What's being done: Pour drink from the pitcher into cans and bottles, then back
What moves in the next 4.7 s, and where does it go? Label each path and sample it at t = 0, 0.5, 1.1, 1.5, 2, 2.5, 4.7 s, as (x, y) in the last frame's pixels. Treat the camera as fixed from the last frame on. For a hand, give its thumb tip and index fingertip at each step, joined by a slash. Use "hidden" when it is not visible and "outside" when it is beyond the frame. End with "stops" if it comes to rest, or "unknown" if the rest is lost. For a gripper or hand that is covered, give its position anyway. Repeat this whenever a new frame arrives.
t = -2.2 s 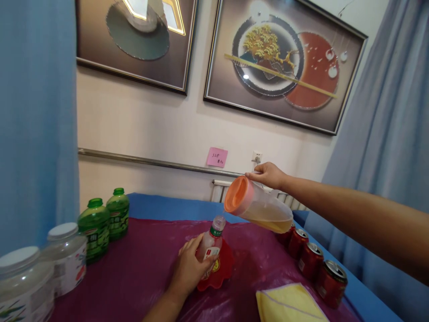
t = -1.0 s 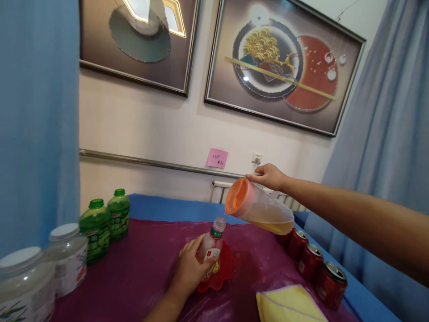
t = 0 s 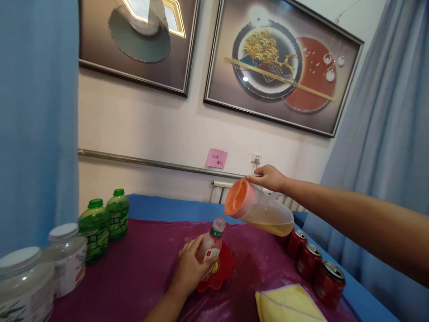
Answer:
clear pitcher with orange lid: (259, 208) (257, 212) (257, 212) (256, 212) (256, 213) (256, 212) (267, 235)
right hand: (243, 178)/(263, 180) (241, 182)/(260, 184) (242, 181)/(261, 183) (243, 182)/(261, 184) (241, 183)/(261, 184) (241, 182)/(261, 183) (279, 218)/(278, 231)

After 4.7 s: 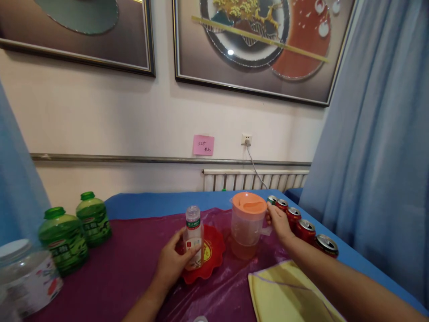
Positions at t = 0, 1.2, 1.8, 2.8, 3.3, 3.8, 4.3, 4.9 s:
small clear bottle with green, white and red label: (194, 238) (195, 240) (202, 245) stops
white cap of the green-labelled bottle: (200, 319) hidden (215, 210) (210, 221) stops
left hand: (197, 244)/(190, 228) (198, 248)/(189, 231) (201, 254)/(194, 233) (202, 256)/(195, 233) (201, 256)/(194, 233) (202, 256)/(195, 234) stops

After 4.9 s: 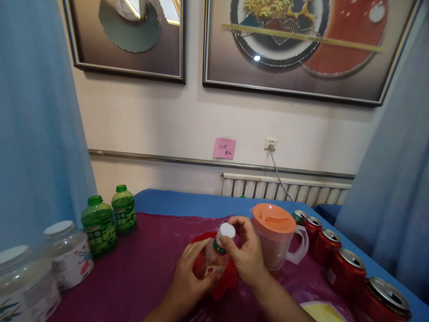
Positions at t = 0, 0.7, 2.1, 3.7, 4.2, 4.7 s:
small clear bottle with green, white and red label: (217, 256) (216, 257) (216, 258) (312, 197) (286, 205) (287, 207)
white cap of the green-labelled bottle: (227, 231) (227, 232) (224, 235) (325, 168) (291, 190) (292, 191)
left hand: (217, 269)/(212, 241) (219, 272)/(211, 242) (218, 273)/(212, 243) (211, 249)/(205, 226) unknown
right hand: (221, 238)/(228, 223) (221, 243)/(229, 217) (224, 242)/(221, 228) (311, 177)/(322, 177) (283, 195)/(293, 193) (294, 189)/(300, 190)

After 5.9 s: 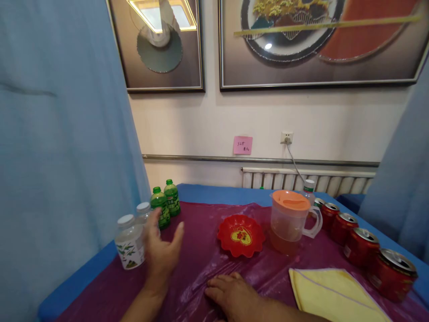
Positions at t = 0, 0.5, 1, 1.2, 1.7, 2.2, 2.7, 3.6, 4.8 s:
clear bottle with white leaf-print label: (130, 244) (155, 232) (177, 222) (216, 206) (231, 219) stops
white cap of the leaf-print bottle: (125, 220) (148, 211) (170, 202) (224, 194) (253, 219) (253, 219) (254, 219) (256, 217) (265, 272)
right hand: outside/(203, 297) outside/(213, 303) (240, 247)/(233, 246) (245, 219)/(241, 220) (252, 221)/(252, 214) (255, 226)/(255, 208) (255, 225)/(258, 206) (258, 225)/(251, 217) (297, 249)/(299, 235)

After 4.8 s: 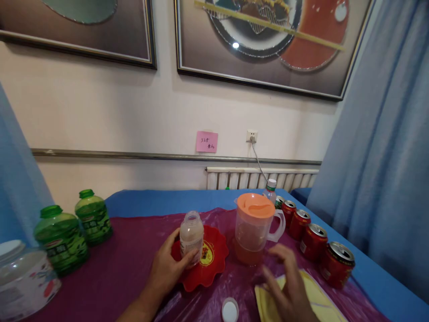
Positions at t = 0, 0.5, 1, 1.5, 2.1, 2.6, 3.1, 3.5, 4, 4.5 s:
clear pitcher with orange lid: (253, 228) (252, 228) (249, 212) (242, 210) (237, 213) (238, 211) (238, 210) (238, 207) stops
clear bottle with white leaf-print label: (192, 239) (193, 240) (193, 243) (195, 245) (197, 248) stops
left hand: (192, 247)/(184, 228) (194, 250)/(186, 230) (193, 255)/(187, 233) (193, 259)/(189, 235) (196, 261)/(190, 235) stops
right hand: (265, 269)/(267, 251) (275, 208)/(277, 222) (257, 176)/(269, 190) (236, 174)/(254, 184) (224, 181)/(249, 185) (223, 180)/(245, 183) (221, 180)/(243, 183) (220, 180)/(244, 180) stops

